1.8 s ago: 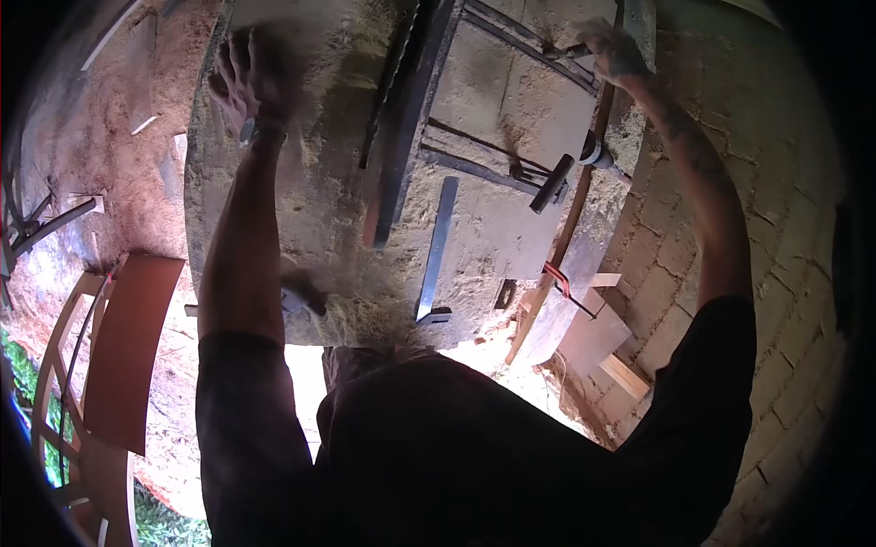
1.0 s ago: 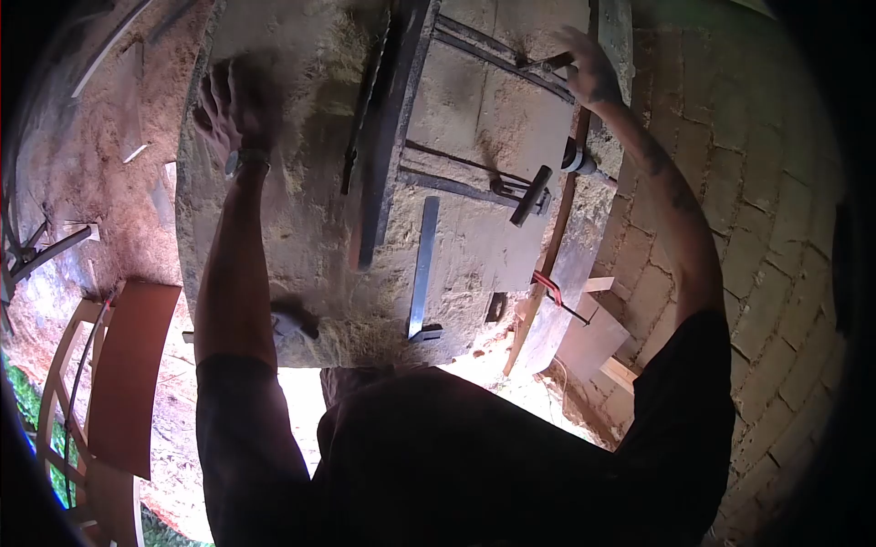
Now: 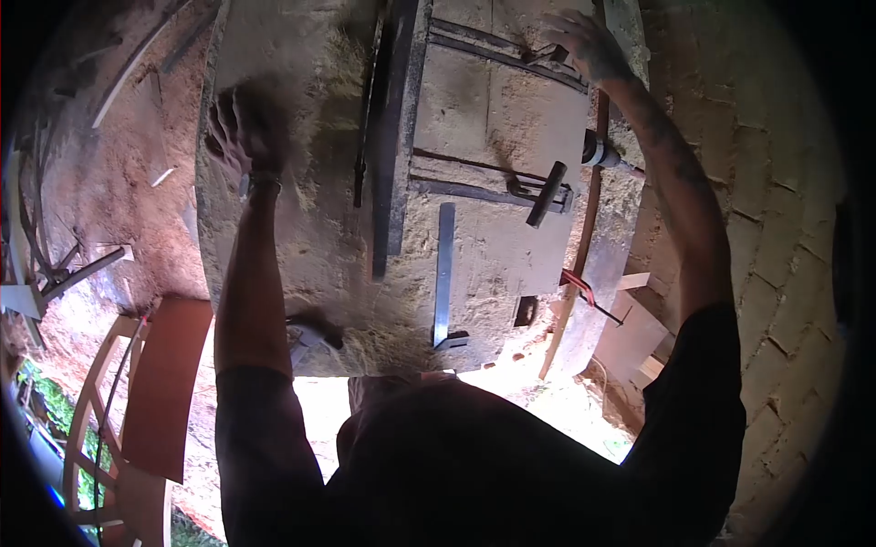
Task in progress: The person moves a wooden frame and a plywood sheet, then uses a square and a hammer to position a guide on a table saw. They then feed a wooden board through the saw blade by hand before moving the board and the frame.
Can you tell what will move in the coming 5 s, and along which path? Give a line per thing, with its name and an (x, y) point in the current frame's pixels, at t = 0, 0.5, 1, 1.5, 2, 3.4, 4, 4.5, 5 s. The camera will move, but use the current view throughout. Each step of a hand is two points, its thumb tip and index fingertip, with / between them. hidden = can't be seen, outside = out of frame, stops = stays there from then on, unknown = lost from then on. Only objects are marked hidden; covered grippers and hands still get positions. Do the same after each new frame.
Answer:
claw hammer: (307, 336) (307, 336) (307, 336) (297, 342) (331, 330) (286, 162) (317, 3) (284, 90) (349, 277)
right hand: (571, 37)/(547, 26) (533, 199)/(527, 164) (310, 382)/(308, 371) (294, 344)/(301, 333) (324, 271)/(330, 263) (268, 160)/(283, 127) (298, 5)/(296, 4) (249, 136)/(266, 94) (317, 299)/(324, 294)

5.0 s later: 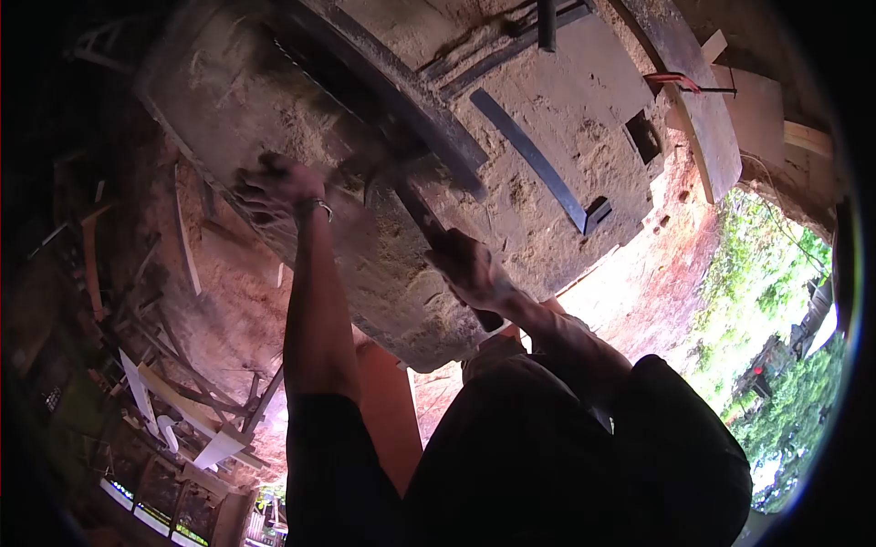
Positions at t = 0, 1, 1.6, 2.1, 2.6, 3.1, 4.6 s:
claw hammer: (427, 226) (441, 230) (415, 223) (224, 95) (240, 67) (241, 71) (498, 257)
left hand: (268, 154)/(243, 172) (269, 155)/(241, 174) (271, 151)/(240, 173) (274, 152)/(245, 172) (264, 154)/(244, 173) (271, 152)/(243, 172) (339, 216)/(311, 207)
right hand: (430, 266)/(435, 256) (442, 254)/(448, 255) (421, 258)/(429, 258) (210, 108)/(211, 116) (223, 84)/(234, 82) (220, 82)/(236, 75) (570, 209)/(583, 192)

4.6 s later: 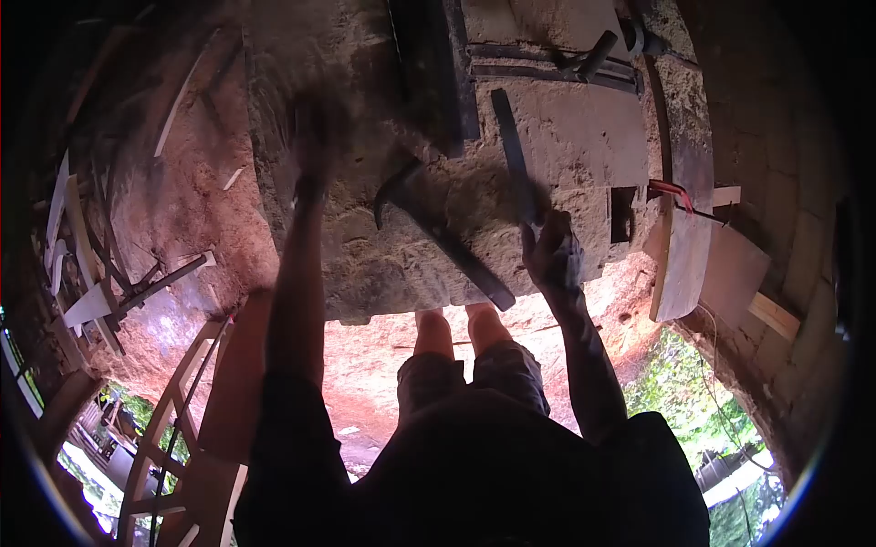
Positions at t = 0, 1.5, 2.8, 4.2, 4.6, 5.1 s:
claw hammer: (438, 232) (422, 211) (419, 207) (432, 226) stops
metal try square: (517, 164) (310, 66) (307, 69) (330, 60) (339, 61) (280, 17)
left hand: (326, 115)/(310, 94) (361, 49)/(356, 42) (371, 48)/(368, 43) (370, 47)/(366, 43) (368, 48)/(367, 44) outside
right hand: (527, 225)/(546, 214) (433, 216)/(445, 198) (419, 221)/(426, 193) (609, 65)/(597, 41) (607, 50)/(588, 15) (607, 62)/(592, 34)

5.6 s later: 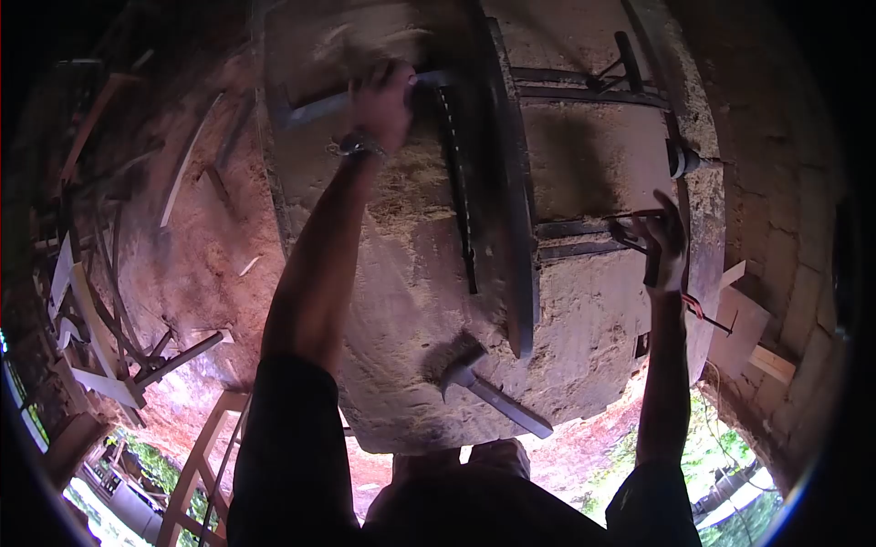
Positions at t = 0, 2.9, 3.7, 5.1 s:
dark metal fence clamp handle: (627, 60) (591, 67) (621, 79) (622, 83)
right hand: (657, 216)/(655, 206) (537, 2)/outside (641, 66)/(636, 50) (632, 80)/(631, 54)

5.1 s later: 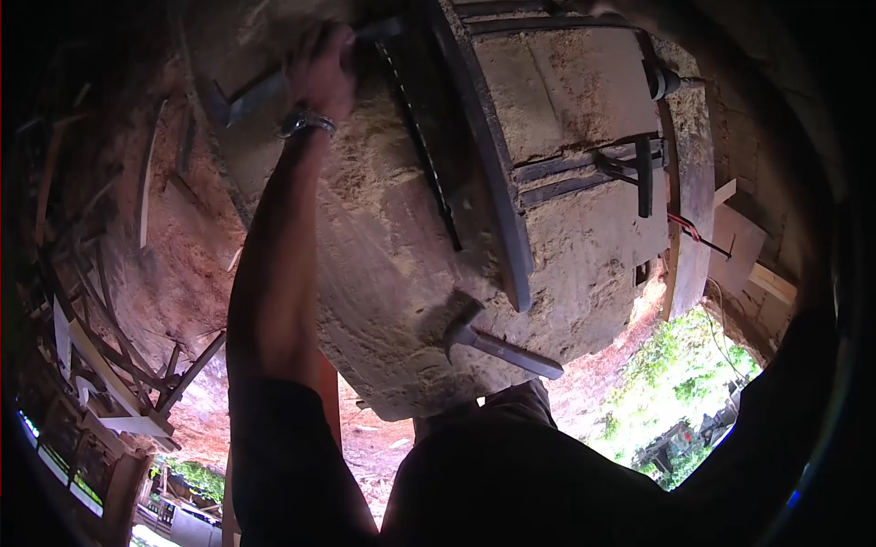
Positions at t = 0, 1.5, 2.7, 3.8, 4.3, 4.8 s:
metal try square: (298, 71) (294, 72) (306, 65) (300, 72) (333, 145) (378, 238)
right hand: (601, 4)/outside outside outside outside unknown

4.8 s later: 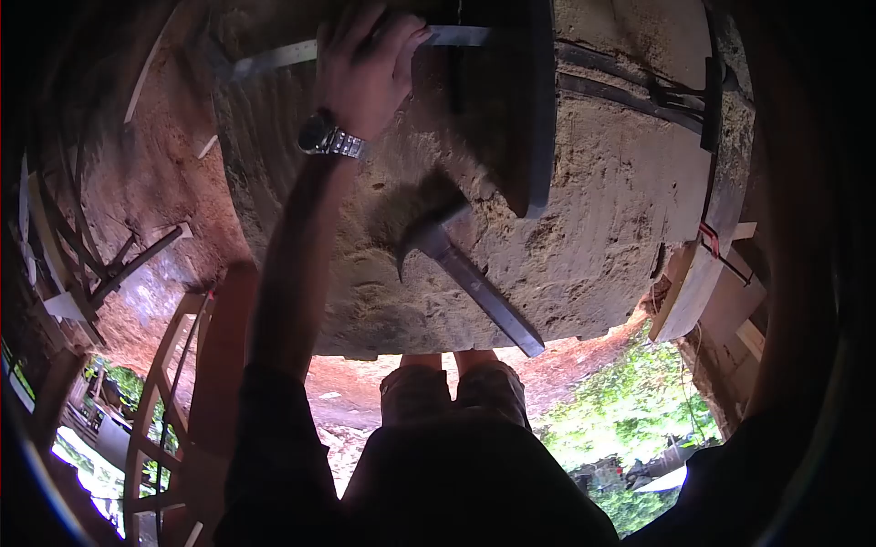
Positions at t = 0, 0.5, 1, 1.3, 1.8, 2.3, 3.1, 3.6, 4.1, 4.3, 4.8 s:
metal try square: (356, 42) (366, 46) (361, 46) (380, 38) (370, 41) (361, 42) (381, 57) (592, 421) (646, 357) (659, 338) (644, 330)
left hand: (422, 31)/(420, 27) (416, 34)/(415, 27) (425, 31)/(423, 26) (422, 31)/(420, 27) (409, 39)/(417, 27) (417, 37)/(420, 29) (420, 50)/(415, 40) (589, 383)/(584, 378) (554, 337)/(548, 334) (507, 320)/(486, 323) (519, 304)/(497, 290)

